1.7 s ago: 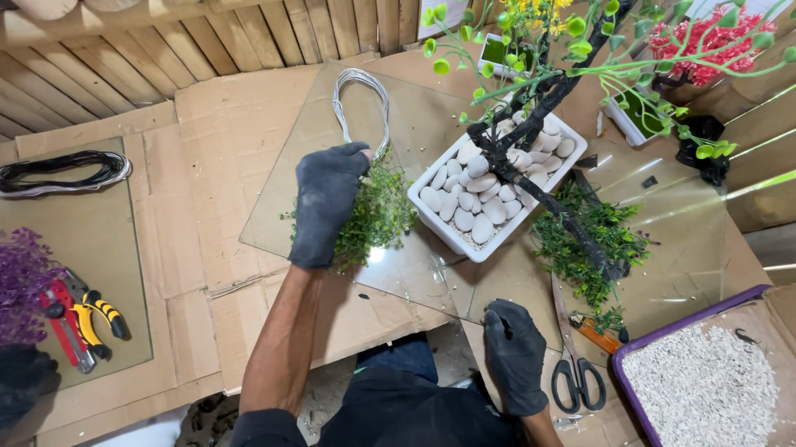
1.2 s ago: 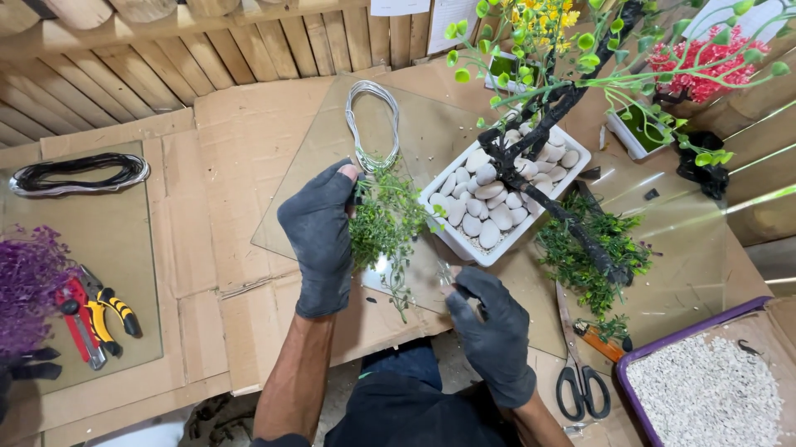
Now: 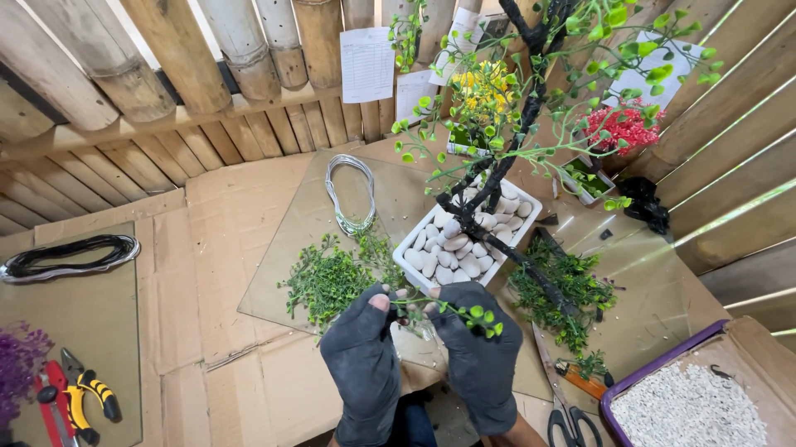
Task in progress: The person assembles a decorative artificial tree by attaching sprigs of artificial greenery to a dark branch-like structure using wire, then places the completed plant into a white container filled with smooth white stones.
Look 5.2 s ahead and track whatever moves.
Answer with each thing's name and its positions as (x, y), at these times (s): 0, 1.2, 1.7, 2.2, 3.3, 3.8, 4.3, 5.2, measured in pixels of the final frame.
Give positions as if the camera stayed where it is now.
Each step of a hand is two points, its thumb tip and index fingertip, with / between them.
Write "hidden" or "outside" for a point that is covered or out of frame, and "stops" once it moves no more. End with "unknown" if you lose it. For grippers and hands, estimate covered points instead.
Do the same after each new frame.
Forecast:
green artificial leaf sprig: (454, 312) (324, 249) (345, 118) (377, 180) (375, 201) (386, 173) (395, 174) (398, 173)
left hand: (386, 308)/(379, 291) (404, 265)/(406, 305) (428, 167)/(425, 141) (473, 207)/(463, 178) (449, 215)/(450, 192) (461, 196)/(462, 178) (474, 204)/(466, 174) (486, 204)/(473, 161)
right hand: (434, 310)/(441, 295) (493, 252)/(478, 238) (502, 187)/(508, 170) (499, 179)/(505, 168) (451, 179)/(487, 179) (473, 175)/(494, 163) stops

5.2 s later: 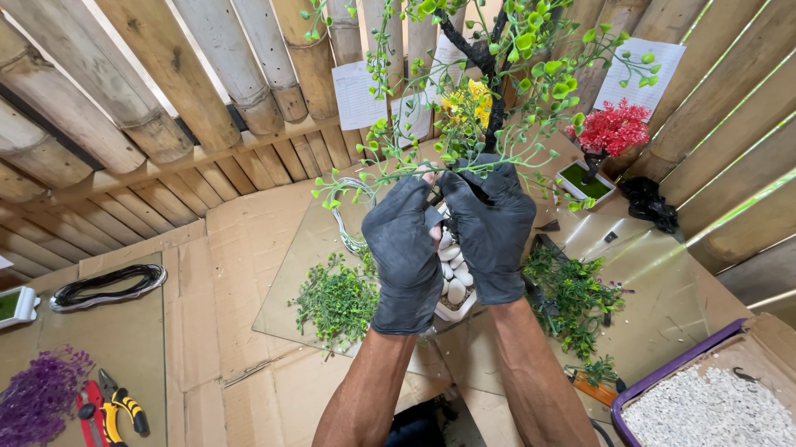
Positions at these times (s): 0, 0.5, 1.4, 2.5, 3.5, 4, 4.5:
green artificial leaf sprig: (367, 179) (364, 179) (361, 175) (374, 195) stops
left hand: (448, 201)/(435, 163) (448, 201)/(435, 175) (438, 178)/(429, 166) (435, 210)/(429, 190) (308, 344)/(316, 346) (326, 345)/(330, 338) (315, 344)/(315, 335)
right hand: (434, 171)/(453, 161) (442, 172)/(460, 153) (438, 166)/(452, 154) (450, 181)/(467, 168) unknown

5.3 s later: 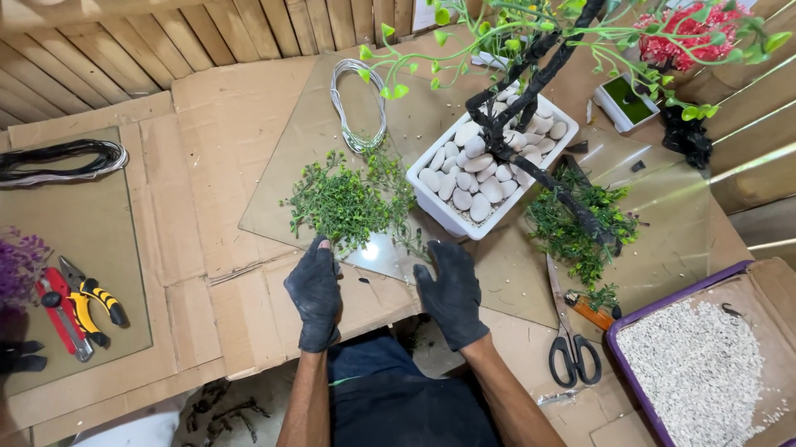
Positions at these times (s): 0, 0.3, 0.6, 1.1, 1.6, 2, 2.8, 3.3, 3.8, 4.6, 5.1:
green artificial leaf sprig: (408, 236) (408, 236) (410, 241) (404, 249) (401, 243) (415, 227) (387, 258) (371, 263) (381, 260) (378, 228) (378, 222)
left hand: (326, 241)/(322, 238) (344, 248)/(337, 233) (399, 246)/(390, 228) (387, 258)/(385, 247) (388, 250)/(377, 237) (391, 256)/(383, 241) (402, 269)/(388, 240) (415, 260)/(412, 236) (424, 256)/(418, 240) (436, 229)/(430, 232) (443, 230)/(423, 250)
right hand: (417, 265)/(431, 242) (422, 249)/(427, 241) (425, 254)/(426, 246) (414, 270)/(418, 254) (403, 278)/(403, 265) (407, 274)/(407, 264) (432, 267)/(429, 243) (426, 269)/(422, 250) (444, 258)/(439, 237) (458, 233)/(472, 214) (460, 237)/(468, 216)

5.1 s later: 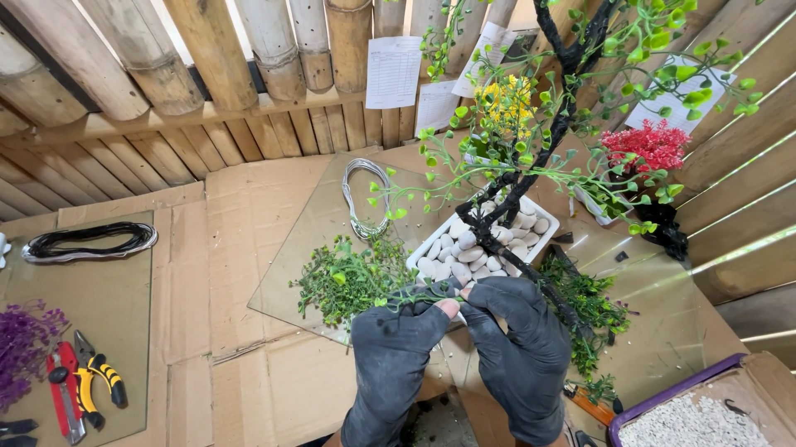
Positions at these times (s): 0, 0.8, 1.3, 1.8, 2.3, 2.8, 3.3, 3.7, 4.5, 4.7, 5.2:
green artificial leaf sprig: (396, 296) (363, 124) (430, 84) (456, 88) (446, 92) (437, 97) (442, 95) (433, 101) (429, 105) (433, 106) (431, 114)
left hand: (452, 304)/(434, 322) (458, 162)/(426, 219) (494, 144)/(485, 147) (501, 150)/(482, 155) (481, 166)/(464, 167) (479, 172)/(463, 174) (482, 168)/(469, 175) (481, 160)/(473, 161) (480, 168)/(471, 176) (485, 172)/(477, 173) (497, 180)/(500, 158)
right hand: (467, 311)/(474, 292) (531, 218)/(550, 192) (504, 188)/(524, 159) (496, 176)/(515, 153) (491, 174)/(506, 161) (495, 174)/(509, 162) (495, 170)/(506, 162) (494, 174)/(500, 160) (494, 178)/(503, 158) stops

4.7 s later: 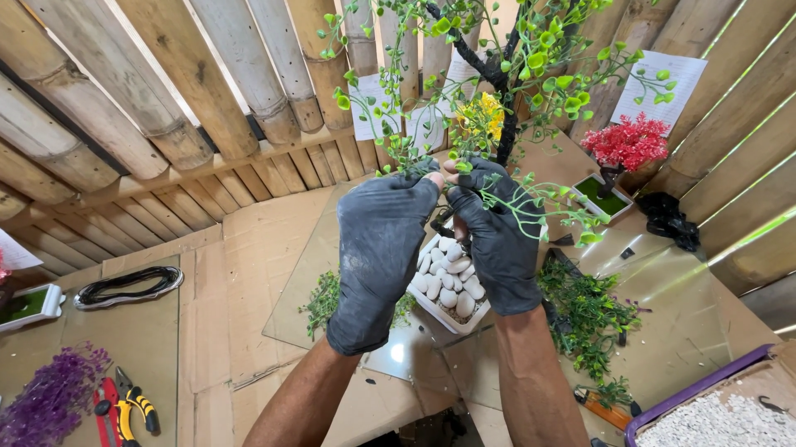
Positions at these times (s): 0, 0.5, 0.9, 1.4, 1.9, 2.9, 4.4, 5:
green artificial leaf sprig: (383, 130) (378, 138) (377, 140) (380, 139) (389, 130) (385, 133) (371, 201) (371, 201)
left hand: (439, 183)/(433, 184) (446, 188)/(447, 169) (452, 171)/(449, 169) (451, 177)/(445, 174) (451, 180)/(445, 179) (455, 179)/(449, 170) (290, 293)/(324, 289) (339, 360)/(357, 356)
right hand: (447, 182)/(451, 165) (451, 184)/(459, 168) (451, 187)/(458, 171) (462, 190)/(462, 170) (451, 195)/(458, 176) (467, 193)/(458, 174) (513, 312)/(504, 294) (567, 407)/(538, 404)

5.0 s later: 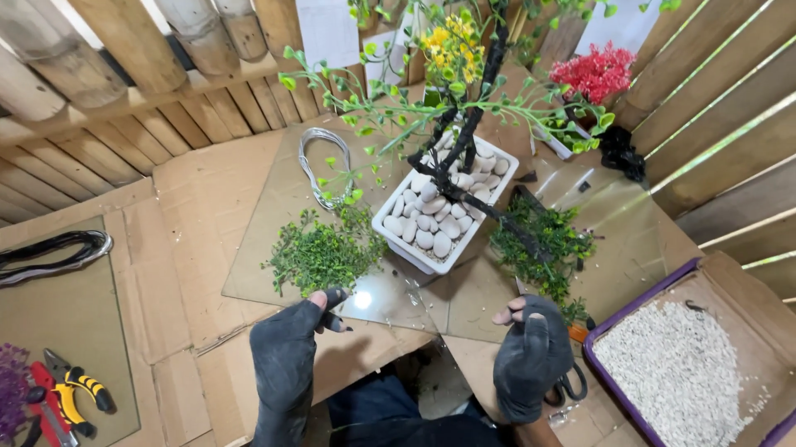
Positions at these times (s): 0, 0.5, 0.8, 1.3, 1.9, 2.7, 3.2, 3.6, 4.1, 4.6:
left hand: (318, 295)/(335, 290) (372, 357)/(373, 348) (364, 335)/(362, 342) (348, 314)/(343, 301) (346, 308)/(343, 312) (350, 310)/(343, 300) (339, 283)/(345, 298) (328, 258)/(324, 252) (327, 257)/(322, 252) (320, 263)/(322, 266)
right hand: (538, 314)/(511, 315) (493, 331)/(480, 347) (491, 335)/(487, 329) (478, 341)/(472, 335) (474, 344)/(472, 335) (476, 345)/(472, 333) (473, 341)/(470, 333) (454, 334)/(451, 326) (361, 240)/(362, 220) (399, 210)/(399, 214)

